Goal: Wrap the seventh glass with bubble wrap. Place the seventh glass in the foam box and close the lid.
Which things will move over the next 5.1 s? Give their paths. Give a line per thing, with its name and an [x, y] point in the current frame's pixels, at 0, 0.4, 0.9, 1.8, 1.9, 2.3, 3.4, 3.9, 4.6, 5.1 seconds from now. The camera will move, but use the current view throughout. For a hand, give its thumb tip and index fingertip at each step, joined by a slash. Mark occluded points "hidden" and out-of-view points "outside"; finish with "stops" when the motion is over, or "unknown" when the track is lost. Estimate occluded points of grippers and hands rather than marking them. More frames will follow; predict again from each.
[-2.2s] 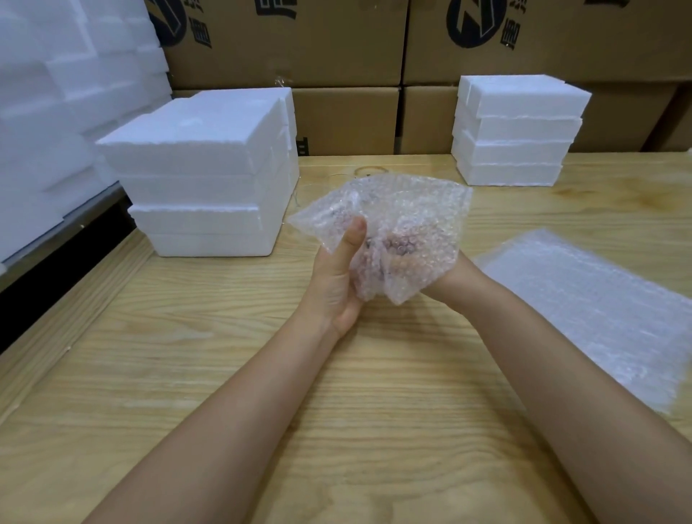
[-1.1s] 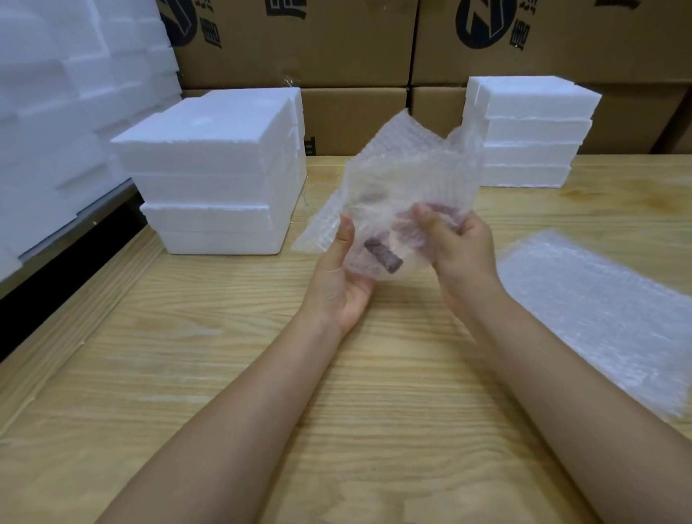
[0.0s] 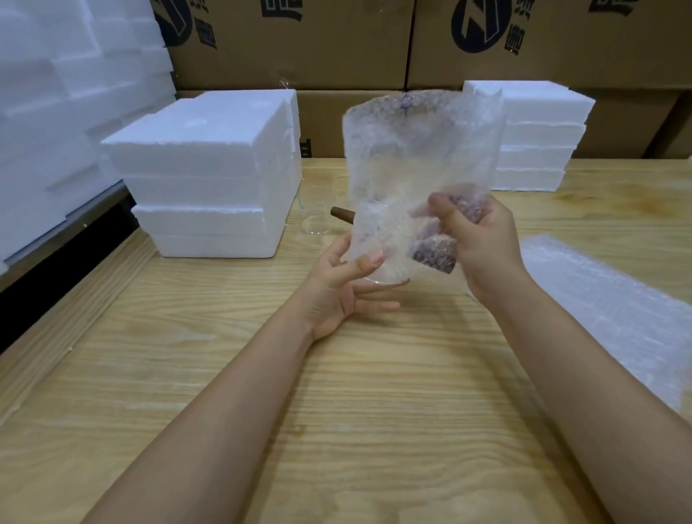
glass cup with wooden handle: [381, 248] [374, 267] [372, 269] [393, 276] [398, 273] [386, 270] [382, 270] [404, 274] [380, 260] [381, 261]
bubble wrap sheet: [416, 178] [399, 197] [371, 255] [392, 270] [397, 268] [385, 262] [381, 262] [404, 269] [384, 257] [388, 258]
left hand: [390, 261]/[386, 230] [377, 244]/[381, 242] [375, 254]/[370, 250] [385, 273]/[403, 235] [398, 276]/[407, 233] [371, 265]/[396, 235] [367, 266]/[386, 241] [425, 304]/[413, 245] [412, 264]/[361, 212] [443, 123]/[427, 130]
right hand: [426, 195]/[431, 201] [408, 208]/[412, 214] [370, 248]/[386, 220] [392, 253]/[375, 235] [408, 251]/[381, 230] [379, 266]/[373, 221] [380, 266]/[372, 239] [402, 278]/[394, 244] [419, 247]/[408, 232] [569, 132]/[578, 133]

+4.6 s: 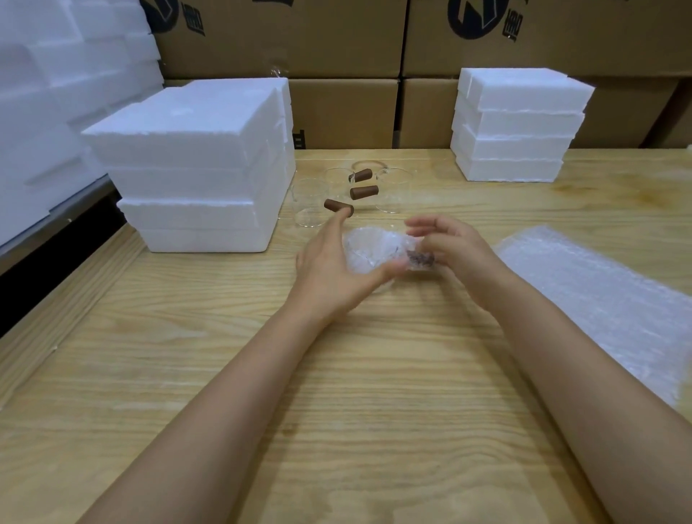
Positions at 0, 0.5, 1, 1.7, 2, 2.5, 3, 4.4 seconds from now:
white foam box base: [528, 94] [528, 94] [529, 92] [480, 43] [350, 88] [208, 206] [232, 269] [235, 267]
white foam box lid: [523, 122] [523, 122] [524, 124] [470, 91] [349, 146] [212, 289] [201, 279] [201, 279]
closed white foam box: [182, 146] [182, 146] [182, 146] [182, 146] [182, 146] [182, 146] [182, 146] [158, 153]
left hand: [407, 257]/[354, 204] [439, 112]/[423, 120] [479, 89]/[482, 104] [391, 33]/[409, 61] [244, 61]/[262, 113] [42, 190]/[96, 235] [160, 283]/[180, 274] [94, 113]/[36, 139]
right hand: [414, 240]/[403, 224] [568, 121]/[577, 122] [590, 82]/[583, 104] [567, 40]/[543, 68] [452, 99]/[448, 130] [287, 253]/[316, 256] [295, 275]/[330, 302] [303, 274]/[334, 299]

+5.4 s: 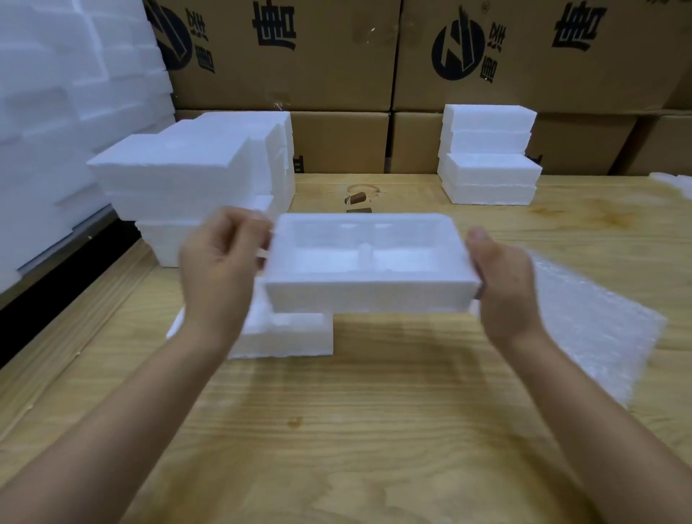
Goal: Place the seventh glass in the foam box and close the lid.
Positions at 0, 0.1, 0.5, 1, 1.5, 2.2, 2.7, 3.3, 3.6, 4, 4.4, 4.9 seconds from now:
glass cup with wooden handle: [369, 269] [369, 269] [369, 269] [369, 269] [367, 257] [373, 249] [367, 235] [355, 236] [353, 249] [354, 294] [350, 304] [351, 302]
bubble wrap sheet: [375, 266] [375, 266] [375, 266] [375, 266] [373, 254] [378, 247] [372, 231] [361, 233] [360, 245] [360, 290] [356, 301] [357, 300]
white foam box base: [370, 260] [427, 287] [440, 339] [383, 330] stops
left hand: [264, 216]/[269, 229] [322, 246]/[329, 257] [362, 303]/[362, 309] [350, 258]/[347, 231] [363, 244]/[359, 226] [368, 281]/[362, 215] [357, 216]/[358, 219] [339, 280]/[346, 211] [346, 278]/[351, 211] [345, 319]/[374, 255] [339, 336]/[356, 283] [313, 288]/[313, 245]
right hand: [471, 226]/[469, 280] [503, 248]/[504, 285] [493, 299]/[536, 327] [435, 252]/[437, 242] [403, 259]/[403, 260] [411, 238]/[414, 263] [413, 226]/[411, 244] [409, 256]/[393, 234] [409, 249]/[394, 247] [396, 294]/[403, 296] [391, 309]/[399, 307] [389, 309]/[387, 293]

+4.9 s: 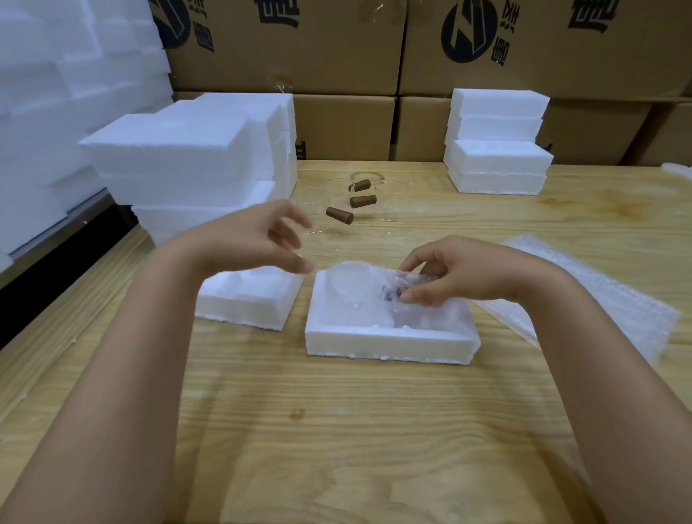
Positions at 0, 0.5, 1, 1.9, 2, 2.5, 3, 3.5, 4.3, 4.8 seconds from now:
white foam box base: [391, 321] [391, 321] [391, 321] [391, 321] [391, 321] [391, 321] [393, 346] [406, 312] [385, 336] [276, 363]
white foam box lid: [238, 294] [234, 288] [256, 132] [399, 278] [396, 280] [397, 288] [395, 286] [406, 257] [388, 278] [292, 299]
left hand: [317, 276]/[317, 232] [290, 268]/[260, 278] [206, 73]/[229, 110] [322, 277]/[339, 246] [320, 275]/[337, 250] [326, 276]/[345, 236] [334, 357]/[336, 254] [338, 296]/[337, 231] [326, 332]/[324, 234] [226, 301]/[234, 258]
right hand: [396, 299]/[394, 283] [412, 268]/[400, 269] [435, 177]/[426, 188] [460, 272]/[443, 243] [459, 272]/[441, 249] [457, 275]/[439, 253] [448, 377]/[450, 269] [465, 313]/[456, 236] [423, 351]/[445, 247] [339, 370]/[379, 260]

